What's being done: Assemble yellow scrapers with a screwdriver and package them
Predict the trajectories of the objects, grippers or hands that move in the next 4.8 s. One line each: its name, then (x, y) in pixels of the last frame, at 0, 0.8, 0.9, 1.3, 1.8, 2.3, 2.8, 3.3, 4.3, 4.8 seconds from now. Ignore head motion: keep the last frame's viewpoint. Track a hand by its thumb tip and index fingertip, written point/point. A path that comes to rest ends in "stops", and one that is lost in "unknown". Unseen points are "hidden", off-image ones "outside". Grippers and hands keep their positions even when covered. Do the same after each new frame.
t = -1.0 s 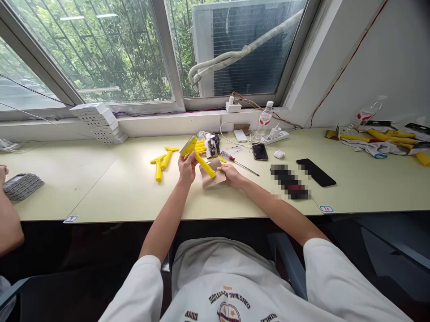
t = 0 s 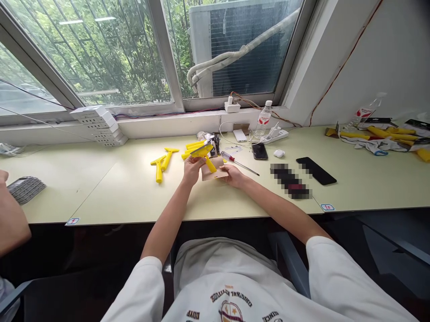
yellow scraper: (206, 158) (209, 166) (211, 168) (220, 174) (218, 166) (211, 163) (199, 149) (201, 147) (197, 152) (193, 155)
cardboard packaging card: (214, 170) (212, 171) (213, 170) (225, 158) (224, 157) (220, 156) (209, 145) (211, 145) (206, 147) (201, 151)
left hand: (206, 158)/(202, 154) (208, 158)/(204, 153) (207, 158)/(205, 154) (213, 160)/(216, 160) (220, 173)/(216, 161) (213, 167)/(215, 158) (202, 147)/(201, 140) (204, 151)/(205, 147) (194, 157)/(199, 151) (173, 154)/(169, 153)
right hand: (219, 169)/(217, 167) (216, 178)/(212, 169) (213, 175)/(213, 169) (221, 162)/(221, 161) (229, 158)/(230, 159) (226, 160)/(223, 162) (216, 169)/(215, 172) (214, 174)/(214, 176) (214, 178)/(213, 178) (217, 176)/(214, 174)

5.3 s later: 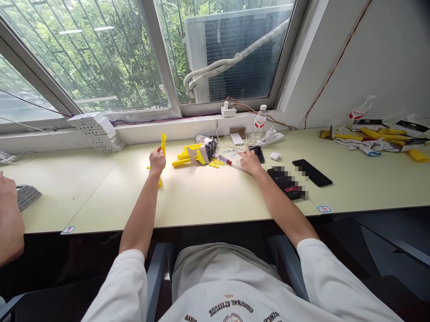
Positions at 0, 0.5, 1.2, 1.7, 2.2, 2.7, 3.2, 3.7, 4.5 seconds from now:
yellow scraper: (163, 148) (205, 164) (210, 169) (210, 169) (212, 175) (210, 177) (210, 183) (210, 183) (208, 188)
metal scraper blade: hidden hidden (235, 162) (235, 163) (237, 151) (229, 154) (220, 163) (219, 166) (218, 170)
left hand: (163, 150)/(166, 147) (203, 154)/(209, 156) (209, 161)/(213, 164) (211, 162)/(215, 165) (217, 169)/(215, 168) (214, 163)/(216, 169) (218, 174)/(219, 171) (219, 174)/(219, 170) (221, 173)/(220, 174)
right hand: (241, 159)/(236, 153) (234, 162)/(232, 162) (241, 161)/(236, 161) (242, 163)/(240, 163) (243, 156)/(239, 156) (233, 161)/(233, 162) (224, 169)/(224, 165) (223, 172)/(222, 169) (224, 178)/(225, 178)

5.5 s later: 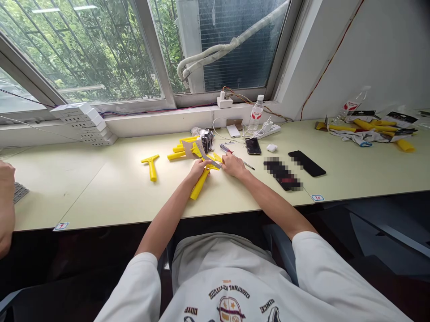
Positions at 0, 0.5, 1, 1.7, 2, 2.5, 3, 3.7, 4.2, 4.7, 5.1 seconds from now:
yellow plastic clamp plate: (218, 158) (218, 160) (224, 154) (215, 173) (218, 170) (229, 152) (218, 165) stops
left hand: (213, 160)/(211, 162) (212, 162)/(213, 162) (215, 170)/(217, 166) (212, 168)/(213, 163) (211, 167)/(213, 163) (214, 169)/(215, 164) (219, 170)/(218, 166) stops
right hand: (220, 163)/(222, 162) (223, 163)/(224, 164) (229, 156)/(228, 155) (220, 173)/(218, 170) (224, 167)/(223, 165) (229, 149)/(229, 146) (216, 161)/(219, 156) (216, 162)/(217, 162) (214, 165)/(218, 164) (235, 152)/(232, 151) (237, 153)/(233, 153)

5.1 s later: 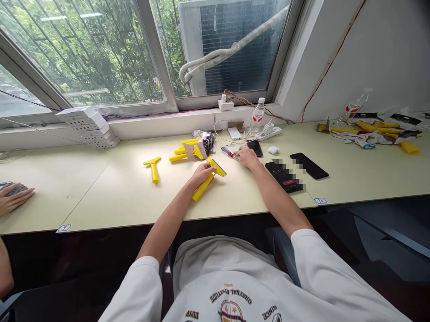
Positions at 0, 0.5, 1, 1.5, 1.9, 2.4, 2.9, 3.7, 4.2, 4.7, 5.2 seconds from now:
yellow scraper: (208, 181) (207, 180) (208, 182) (208, 182) (208, 182) (208, 182) (208, 182) (213, 171) (213, 169) (208, 163) (204, 172)
yellow plastic clamp plate: (217, 168) (217, 167) (216, 167) (216, 168) (216, 168) (216, 168) (217, 168) (220, 169) (220, 169) (214, 159) (204, 155)
left hand: (219, 168)/(217, 168) (219, 168)/(218, 169) (221, 169)/(218, 173) (221, 170)/(218, 173) (221, 171)/(219, 173) (220, 171)/(218, 172) (221, 172)/(219, 173) (213, 174)/(217, 162) (213, 175)/(219, 166) (210, 168)/(213, 160) (208, 163)/(204, 160)
right hand: (239, 154)/(234, 154) (239, 154)/(238, 156) (216, 167)/(217, 168) (217, 165)/(219, 164) (217, 165)/(219, 163) (215, 167)/(218, 167) (217, 166)/(218, 166) (217, 164)/(222, 164) (218, 160)/(221, 161) (235, 153)/(233, 154) (242, 150)/(244, 147)

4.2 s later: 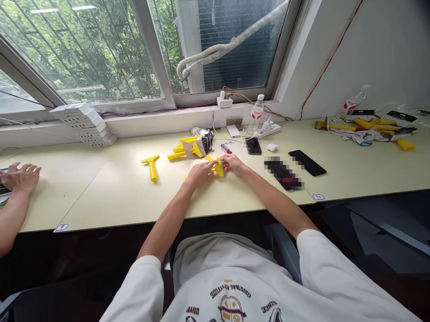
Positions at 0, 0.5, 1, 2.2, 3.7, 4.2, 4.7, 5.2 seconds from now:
yellow scraper: (212, 167) (208, 162) (203, 171) (202, 172) (203, 172) stops
yellow plastic clamp plate: (219, 167) (213, 158) (203, 153) (203, 154) (208, 155) (206, 158) stops
screwdriver with red and purple handle: (232, 155) (232, 155) (232, 155) (232, 155) (232, 155) (231, 154) (234, 146) (244, 142)
left hand: (212, 173)/(218, 165) (210, 167)/(212, 158) (207, 162)/(203, 159) (207, 160)/(204, 158) (214, 162)/(211, 163) (211, 163)/(207, 162) (211, 166)/(209, 162) (211, 167)/(208, 163)
right hand: (218, 159)/(220, 160) (234, 152)/(232, 153) (241, 148)/(243, 145) (236, 151)/(232, 148) (218, 154)/(219, 152) (229, 154)/(230, 151) (232, 148)/(233, 140) (251, 134)/(251, 135)

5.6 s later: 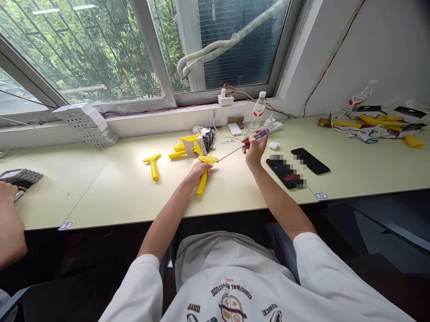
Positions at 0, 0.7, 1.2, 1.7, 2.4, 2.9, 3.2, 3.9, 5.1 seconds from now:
screwdriver with red and purple handle: (245, 145) (242, 145) (240, 146) (239, 148) (230, 150) (225, 144) (223, 145) (229, 141) (232, 143)
right hand: (249, 135)/(255, 135) (245, 137)/(250, 138) (242, 141)/(248, 139) (240, 145)/(246, 142) (230, 150)/(231, 146) (227, 140)/(233, 125) (223, 138)/(224, 130) (237, 133)/(242, 119) (236, 138)/(245, 123)

